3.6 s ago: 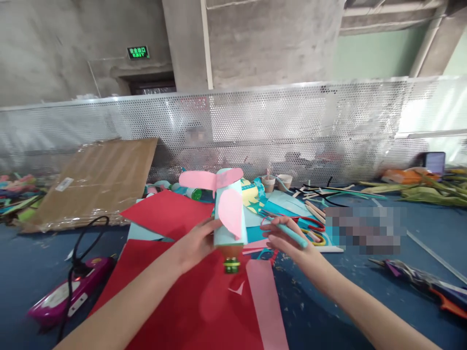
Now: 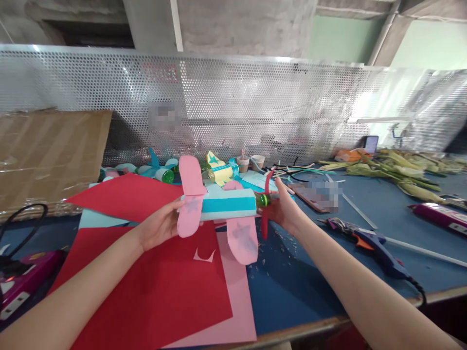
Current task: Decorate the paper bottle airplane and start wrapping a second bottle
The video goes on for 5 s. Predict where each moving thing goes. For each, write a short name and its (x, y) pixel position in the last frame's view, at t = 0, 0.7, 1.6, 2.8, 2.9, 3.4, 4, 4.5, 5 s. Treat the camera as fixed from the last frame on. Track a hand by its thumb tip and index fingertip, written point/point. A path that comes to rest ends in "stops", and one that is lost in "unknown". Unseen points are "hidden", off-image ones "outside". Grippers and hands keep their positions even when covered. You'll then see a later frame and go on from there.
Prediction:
light teal marker: hidden (268, 207) (242, 225) (243, 226) (244, 223) (246, 220) (300, 185) (291, 199) (278, 202)
left hand: (188, 201)/(197, 196) (198, 212)/(200, 198) (198, 214)/(202, 199) (198, 214)/(201, 198) (197, 214)/(200, 197) (198, 214)/(200, 198) (194, 203)/(195, 198) (179, 195)/(177, 193) (201, 213)/(205, 208)
right hand: (275, 175)/(266, 193) (260, 196)/(257, 198) (231, 222)/(235, 224) (231, 222)/(238, 228) (233, 219)/(240, 225) (235, 215)/(243, 222) (285, 174)/(288, 180) (285, 203)/(285, 199) (279, 207)/(273, 202)

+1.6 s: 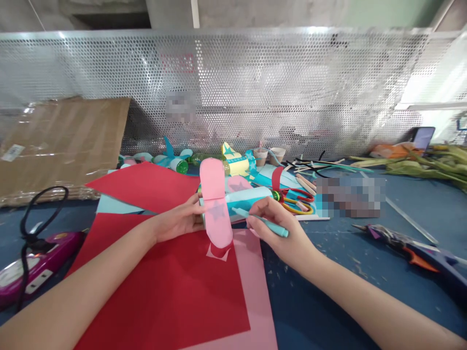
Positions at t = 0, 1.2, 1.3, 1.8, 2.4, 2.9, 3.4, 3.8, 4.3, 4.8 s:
light teal marker: (263, 223) (264, 224) (265, 221) (268, 218) (339, 181) (320, 197) (301, 200) (311, 196) (302, 200) (312, 187)
left hand: (212, 207)/(216, 190) (212, 206)/(215, 189) (211, 207)/(214, 188) (212, 207)/(213, 190) (208, 194)/(209, 189) (192, 184)/(191, 182) (216, 206)/(220, 201) (237, 238)/(247, 239) stops
right hand: (249, 218)/(254, 221) (250, 218)/(258, 226) (252, 216)/(260, 223) (255, 211)/(263, 220) (319, 167)/(321, 174) (311, 201)/(312, 196) (302, 204)/(294, 199) (303, 200)/(303, 194) (297, 205)/(296, 200) (288, 192)/(300, 182)

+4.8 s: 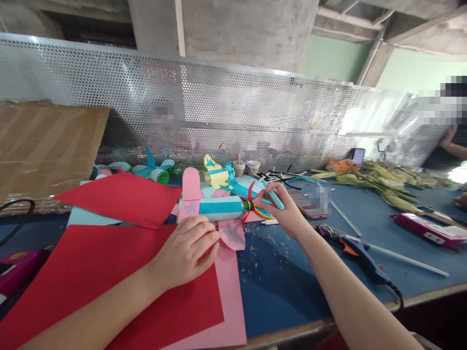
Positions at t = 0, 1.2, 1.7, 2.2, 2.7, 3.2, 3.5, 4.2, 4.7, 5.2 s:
light teal marker: (274, 197) (262, 212) (257, 214) (288, 196) (271, 206) stops
white marker with green end: (271, 223) (271, 223) (271, 223) (271, 223) (271, 223) (273, 227) (276, 199) (222, 214) (222, 217) (220, 219)
left hand: (215, 241)/(222, 241) (234, 226)/(235, 226) (234, 226)/(238, 224) (211, 200)/(214, 193) (175, 188)/(184, 198) (192, 196)/(199, 199) (196, 206)/(196, 197) (197, 204)/(198, 200) stops
right hand: (257, 202)/(267, 194) (256, 202)/(261, 212) (249, 204)/(255, 215) (270, 187)/(270, 190) (280, 227)/(272, 222) (277, 227)/(275, 227) (273, 191)/(277, 187) (222, 212)/(229, 211) (220, 211)/(228, 216) (217, 216)/(224, 219)

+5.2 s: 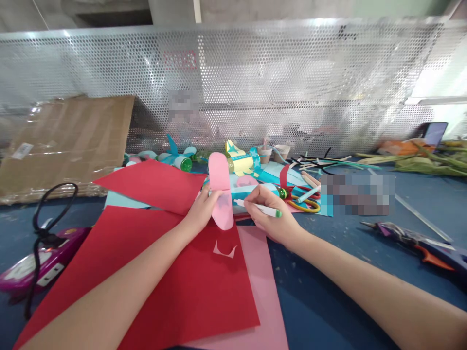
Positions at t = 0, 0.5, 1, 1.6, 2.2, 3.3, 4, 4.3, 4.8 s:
white marker with green end: (260, 208) (266, 205) (261, 205) (279, 199) (272, 201) (279, 197) (294, 189) (292, 190) (287, 191)
right hand: (244, 203)/(251, 207) (251, 200)/(259, 204) (245, 200)/(253, 202) (262, 195)/(271, 198) (255, 196)/(264, 200) (264, 194)/(272, 197) (277, 186)/(285, 191) (277, 187)/(285, 192) (273, 187)/(280, 191)

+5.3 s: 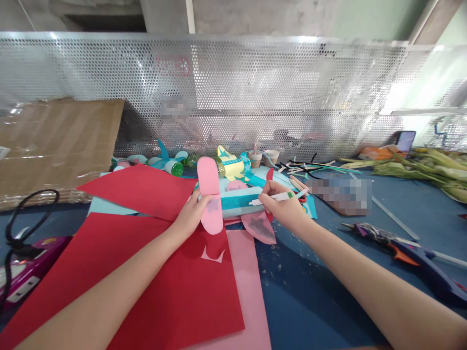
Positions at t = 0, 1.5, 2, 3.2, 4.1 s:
white marker with green end: (272, 198) (283, 189) stops
right hand: (260, 197)/(266, 199) (270, 185)/(280, 191) (266, 188)/(276, 195) (269, 188)/(279, 193) (270, 186)/(278, 190)

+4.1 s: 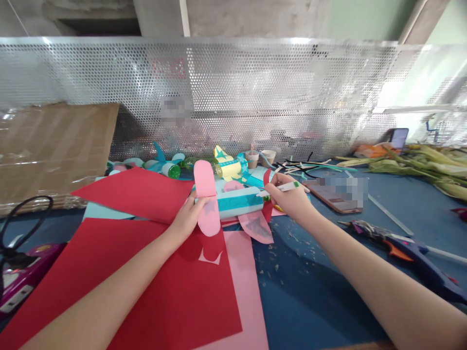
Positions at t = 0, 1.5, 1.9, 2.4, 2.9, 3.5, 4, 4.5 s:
blue bottle airplane with pink wings and red propeller: (235, 202) (227, 206) stops
white marker with green end: (279, 189) (245, 210) (244, 212) (246, 210) stops
right hand: (266, 186)/(274, 191) (233, 206)/(238, 210) (232, 208)/(237, 213) (234, 206)/(237, 211) (232, 207)/(237, 212) (236, 206)/(241, 211) stops

